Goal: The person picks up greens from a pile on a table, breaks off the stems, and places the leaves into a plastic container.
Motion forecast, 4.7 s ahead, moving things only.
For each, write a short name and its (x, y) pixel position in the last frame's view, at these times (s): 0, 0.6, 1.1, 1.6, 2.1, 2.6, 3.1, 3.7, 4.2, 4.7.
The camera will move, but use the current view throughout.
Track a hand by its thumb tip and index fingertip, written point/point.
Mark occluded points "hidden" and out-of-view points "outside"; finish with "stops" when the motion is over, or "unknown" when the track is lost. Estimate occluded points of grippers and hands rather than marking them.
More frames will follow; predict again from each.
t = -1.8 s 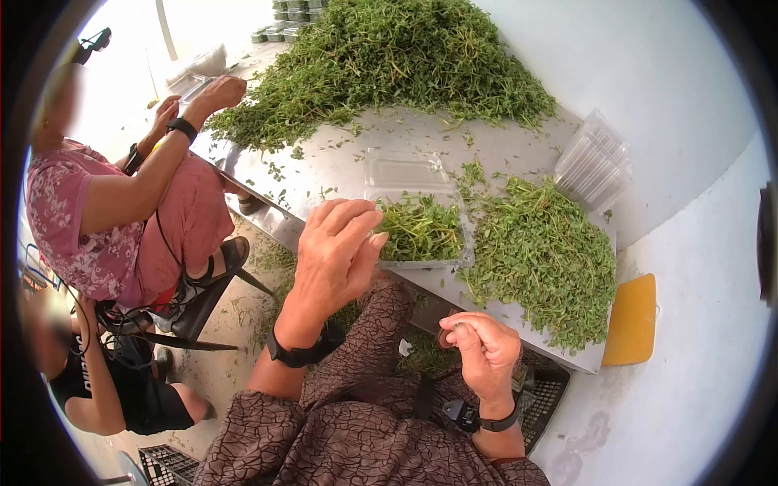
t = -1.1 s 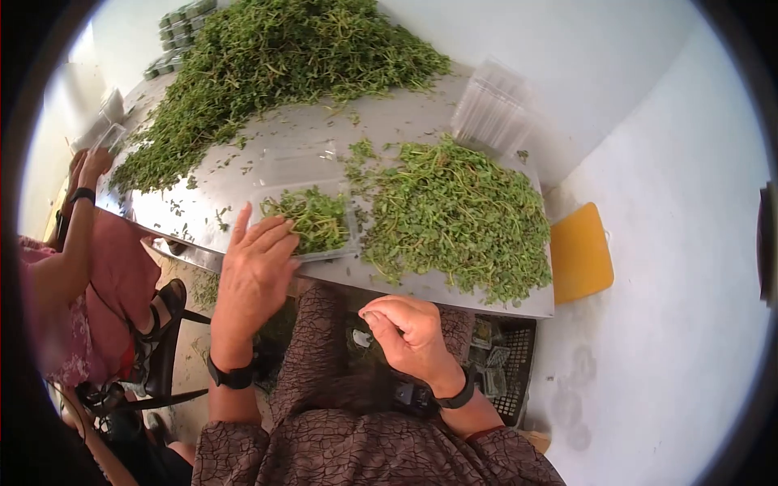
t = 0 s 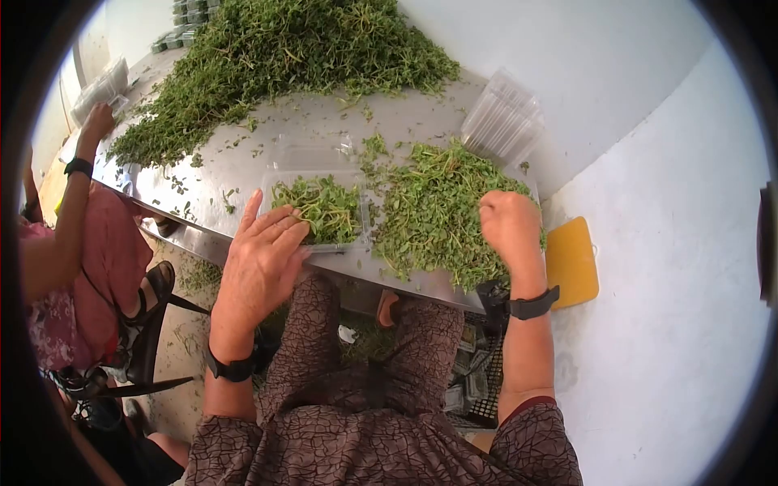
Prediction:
thin green sprig: hidden hidden hidden hidden hidden hidden (507, 195) (327, 190) hidden hidden
right hand: (483, 208)/(487, 215) (511, 216)/(511, 208) (520, 208)/(516, 209) (502, 215)/(509, 204) (526, 202)/(523, 199) (509, 220)/(509, 211) (511, 195)/(505, 188) (358, 180)/(348, 163) (349, 214)/(343, 190) (362, 209)/(363, 188)

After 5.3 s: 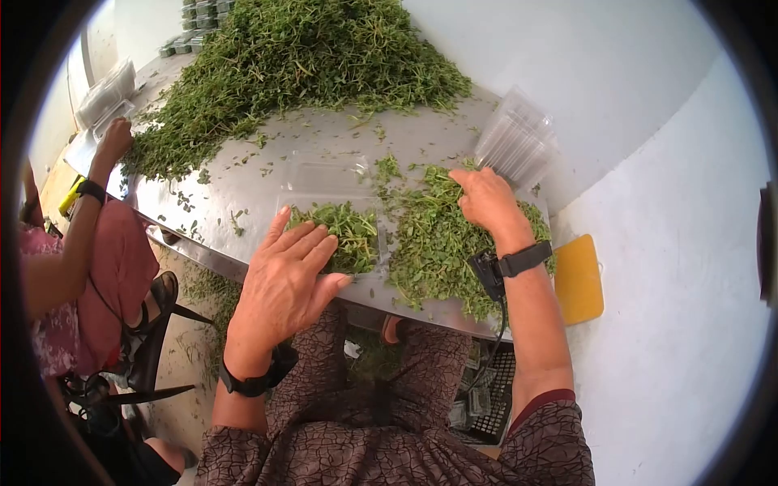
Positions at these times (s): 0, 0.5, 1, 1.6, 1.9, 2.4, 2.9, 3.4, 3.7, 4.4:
small leafy green sprig: hidden (486, 171) (475, 210) (398, 295) (374, 307) (297, 239) (284, 193) (391, 314) (388, 317) hidden
left hand: (352, 276)/(329, 239) (354, 276)/(330, 239) (330, 273)/(326, 236) (392, 316)/(399, 275) (382, 318)/(406, 295) (298, 240)/(310, 223) (283, 200)/(309, 202) (399, 332)/(422, 333) (391, 329)/(413, 314) (266, 218)/(280, 187)
right hand: (466, 200)/(455, 178) (494, 187)/(493, 182) (477, 223)/(468, 224) (398, 316)/(392, 307) (390, 329)/(387, 316) (411, 336)/(412, 325) (414, 333)/(414, 326) (411, 353)/(416, 295) (407, 320)/(401, 298) (342, 221)/(342, 199)

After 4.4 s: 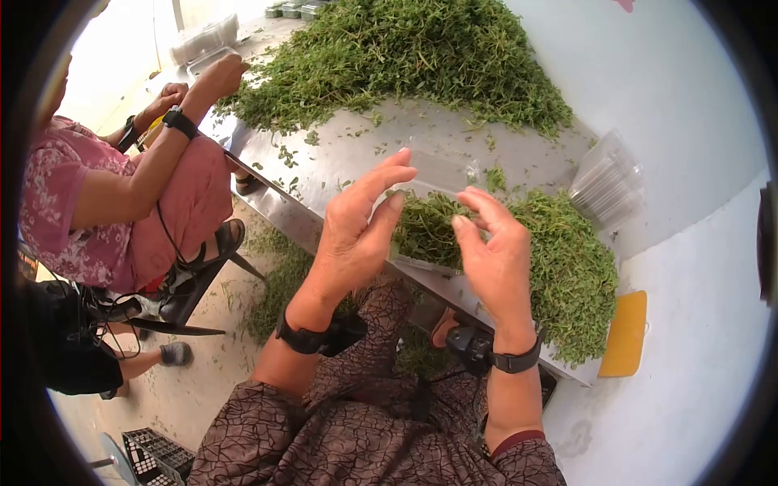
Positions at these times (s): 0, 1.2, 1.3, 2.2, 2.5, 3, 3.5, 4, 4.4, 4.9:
long-stemmed leafy green sprig: hidden hidden hidden hidden hidden hidden (560, 213) (595, 211) (576, 238) (501, 302)
left hand: (389, 195)/(412, 170) (410, 250)/(420, 233) (414, 257)/(420, 235) (415, 274)/(417, 245) (410, 273)/(420, 248) (415, 327)/(426, 315) (415, 331)/(423, 321) (442, 338)/(460, 332) (498, 305)/(510, 276) (485, 314)/(503, 304)
right hand: (459, 218)/(463, 197) (432, 244)/(433, 218) (435, 245)/(434, 217) (434, 242)/(442, 210) (437, 246)/(443, 213) (558, 221)/(565, 200) (569, 224)/(566, 223) (597, 220)/(592, 219) (575, 255)/(567, 250) (503, 318)/(498, 307)

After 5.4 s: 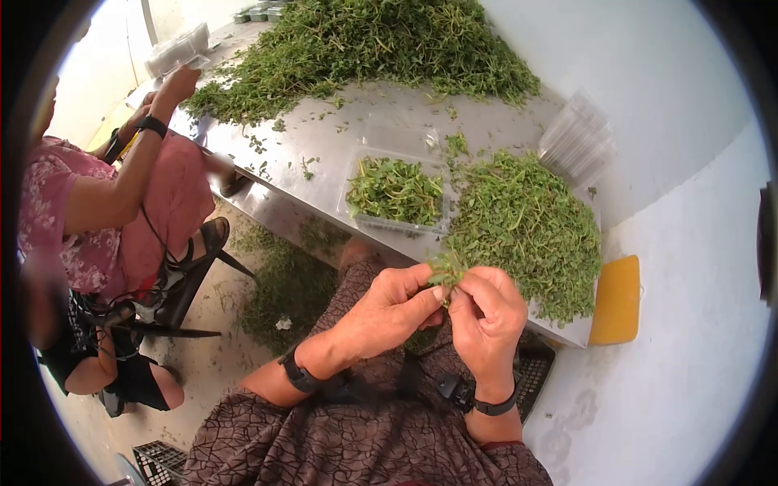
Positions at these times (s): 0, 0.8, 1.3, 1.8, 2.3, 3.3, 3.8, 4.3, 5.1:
long-stemmed leafy green sprig: (447, 269) (411, 347) (407, 345) (413, 340) (377, 248) hidden hidden hidden hidden
left hand: (444, 285)/(461, 293) (420, 325)/(416, 338) (406, 335)/(394, 345) (406, 338)/(396, 338) (375, 249)/(380, 264) (372, 212)/(383, 168) (378, 234)/(386, 201) (360, 226)/(363, 186) (374, 230)/(370, 205)
right hand: (455, 285)/(455, 276) (426, 338)/(414, 306) (418, 349)/(416, 327) (424, 345)/(434, 347) (475, 283)/(456, 286) (457, 194)/(453, 176) (427, 216)/(428, 190) (434, 198)/(440, 177) (439, 237)/(441, 211)

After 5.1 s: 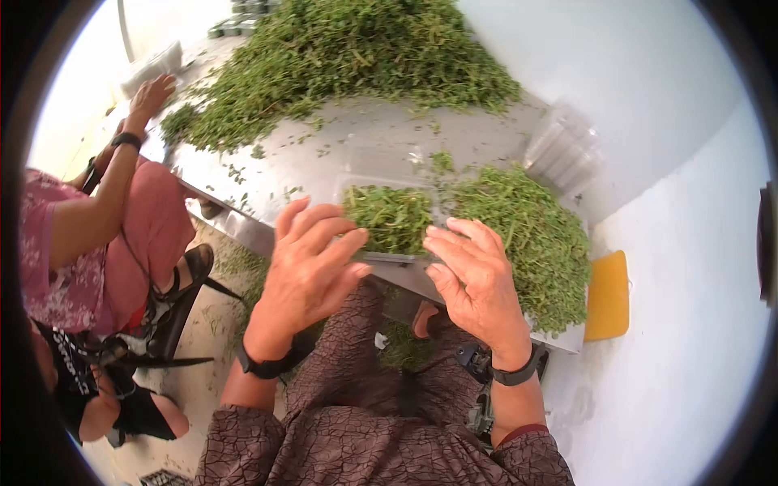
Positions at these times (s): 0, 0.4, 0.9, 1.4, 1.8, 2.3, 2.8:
left hand: (366, 266)/(360, 241) (380, 337)/(378, 324) (389, 332)/(387, 329) (393, 328)/(387, 326) stops
right hand: (432, 268)/(433, 242) (526, 237)/(527, 210) (521, 241)/(511, 228) (527, 194)/(528, 190) (513, 197)/(511, 193) (533, 210)/(536, 203) (544, 218)/(546, 220)

